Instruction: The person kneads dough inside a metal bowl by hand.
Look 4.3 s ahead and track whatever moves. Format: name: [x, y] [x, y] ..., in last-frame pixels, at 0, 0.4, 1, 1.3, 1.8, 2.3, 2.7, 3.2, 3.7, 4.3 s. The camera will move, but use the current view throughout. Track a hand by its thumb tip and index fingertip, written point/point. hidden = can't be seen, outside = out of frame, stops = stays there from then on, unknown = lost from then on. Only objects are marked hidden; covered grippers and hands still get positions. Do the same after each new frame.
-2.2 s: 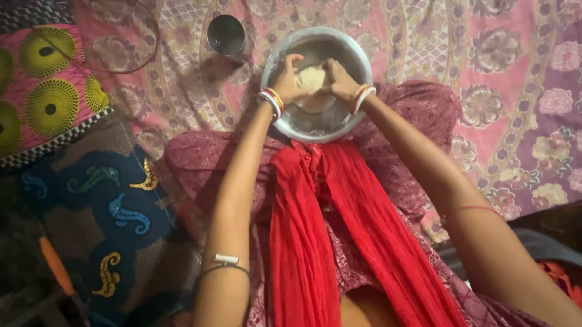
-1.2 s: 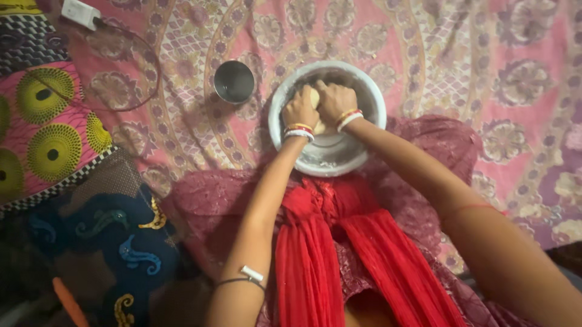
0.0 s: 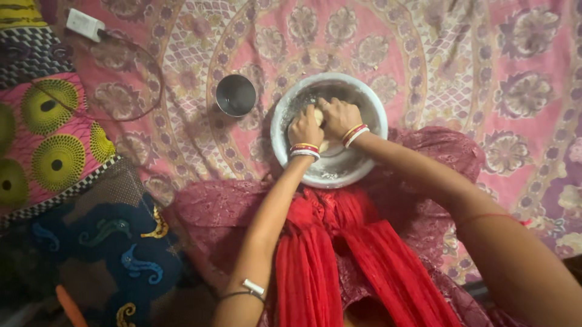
pale ball of dough: [320, 127] [302, 98] [324, 134] [323, 133] [318, 110] [316, 117] stops
left hand: [314, 121]/[310, 105] [303, 92]/[288, 72] [314, 117]/[310, 109] [317, 122]/[314, 103] [304, 105]/[298, 82] [289, 91]/[285, 86] [263, 101]/[269, 84] [276, 97]/[275, 89] [278, 79]/[290, 74] [305, 86]/[307, 75]
right hand: [320, 122]/[319, 103] [309, 102]/[316, 82] [319, 127]/[320, 112] [320, 122]/[322, 107] [309, 102]/[314, 83] [235, 74]/[232, 76] [257, 77]/[250, 74] [241, 66]/[231, 67] [291, 79]/[281, 77] [322, 86]/[318, 80]

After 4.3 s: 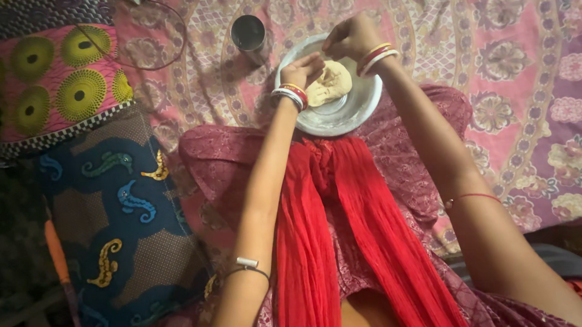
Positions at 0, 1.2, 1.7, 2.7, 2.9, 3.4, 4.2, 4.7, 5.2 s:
pale ball of dough: [329, 84] [321, 104] [320, 103] [320, 97] [325, 103] [325, 94] [323, 80] [323, 114] [326, 104]
left hand: [314, 63]/[317, 54] [318, 100]/[318, 78] [317, 97]/[316, 75] [319, 107]/[316, 78] [319, 111]/[318, 93] [316, 88]/[315, 72] [311, 93]/[297, 79] [320, 118]/[316, 91] [317, 87]/[317, 75]
right hand: [330, 52]/[326, 47] [319, 102]/[317, 81] [324, 91]/[322, 73] [330, 103]/[332, 91] [323, 106]/[324, 87] [321, 77]/[322, 66] [335, 56]/[329, 65] [321, 115]/[319, 92] [319, 86]/[323, 70]

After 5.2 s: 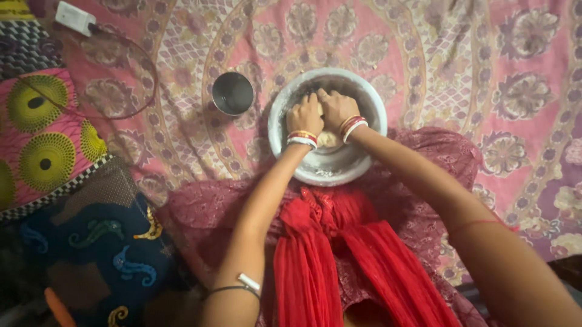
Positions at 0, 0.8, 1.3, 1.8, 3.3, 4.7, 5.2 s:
pale ball of dough: [326, 131] [326, 126] [326, 114] [317, 115] [319, 122] [317, 130] [322, 142]
left hand: [315, 111]/[314, 98] [326, 136]/[319, 110] [317, 105]/[322, 92] [317, 121]/[311, 99] [322, 129]/[316, 101] [316, 144]/[309, 106] [312, 126]/[311, 111]
right hand: [318, 115]/[320, 97] [319, 130]/[323, 98] [324, 115]/[335, 94] [326, 129]/[332, 100] [328, 129]/[325, 109] [322, 140]/[337, 115] [318, 136]/[321, 119]

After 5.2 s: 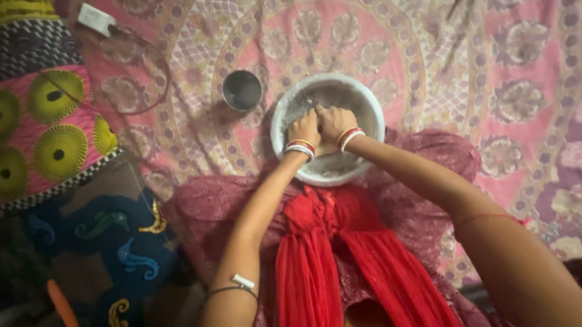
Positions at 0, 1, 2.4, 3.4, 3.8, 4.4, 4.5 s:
pale ball of dough: [323, 138] [322, 111] [323, 122] [321, 142] [314, 119] [322, 136] [324, 138]
left hand: [314, 123]/[314, 110] [306, 109]/[303, 101] [315, 99]/[310, 89] [313, 120]/[314, 103] [305, 112]/[305, 93] [325, 147]/[317, 125] [319, 134]/[317, 119]
right hand: [320, 130]/[323, 114] [327, 75]/[319, 92] [321, 104]/[326, 90] [315, 127]/[321, 107] [315, 108]/[317, 89] [321, 140]/[319, 117] [323, 141]/[321, 116]

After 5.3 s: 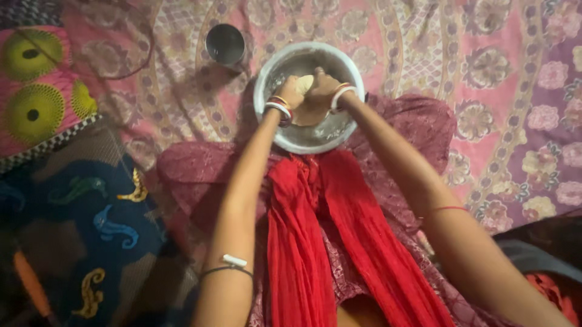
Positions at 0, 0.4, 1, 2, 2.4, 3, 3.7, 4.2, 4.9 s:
pale ball of dough: [307, 94] [312, 116] [312, 100] [321, 107] [310, 103] [313, 115] [311, 104] [306, 105] [310, 102]
left hand: [306, 87]/[305, 78] [303, 121]/[304, 104] [305, 93]/[300, 77] [310, 104]/[299, 86] [304, 99]/[295, 82] [307, 99]/[308, 94] [301, 98]/[298, 79] [308, 116]/[295, 78] [314, 118]/[291, 74]
right hand: [308, 98]/[318, 78] [312, 119]/[317, 100] [312, 86]/[316, 70] [273, 100]/[262, 75] [300, 78]/[311, 48] [311, 104]/[314, 91] [311, 90]/[312, 77] [305, 106]/[307, 76] [305, 86]/[303, 71]

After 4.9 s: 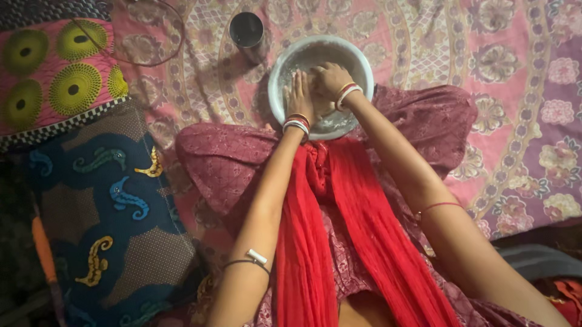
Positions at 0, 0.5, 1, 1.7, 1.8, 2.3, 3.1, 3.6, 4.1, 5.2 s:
left hand: [322, 114]/[301, 70] [323, 116]/[305, 79] [324, 121]/[306, 80] [314, 96]/[310, 79] [312, 90]/[308, 73] [324, 112]/[315, 96] [314, 86]/[311, 78] [321, 105]/[322, 88] [315, 92]/[316, 78] [317, 97]/[317, 83]
right hand: [314, 82]/[313, 69] [301, 89]/[296, 80] [321, 91]/[319, 70] [320, 92]/[318, 76] [319, 78]/[318, 64] [322, 101]/[324, 84] [321, 84]/[324, 66] [321, 107]/[323, 80] [321, 86]/[326, 76] [322, 91]/[313, 87]

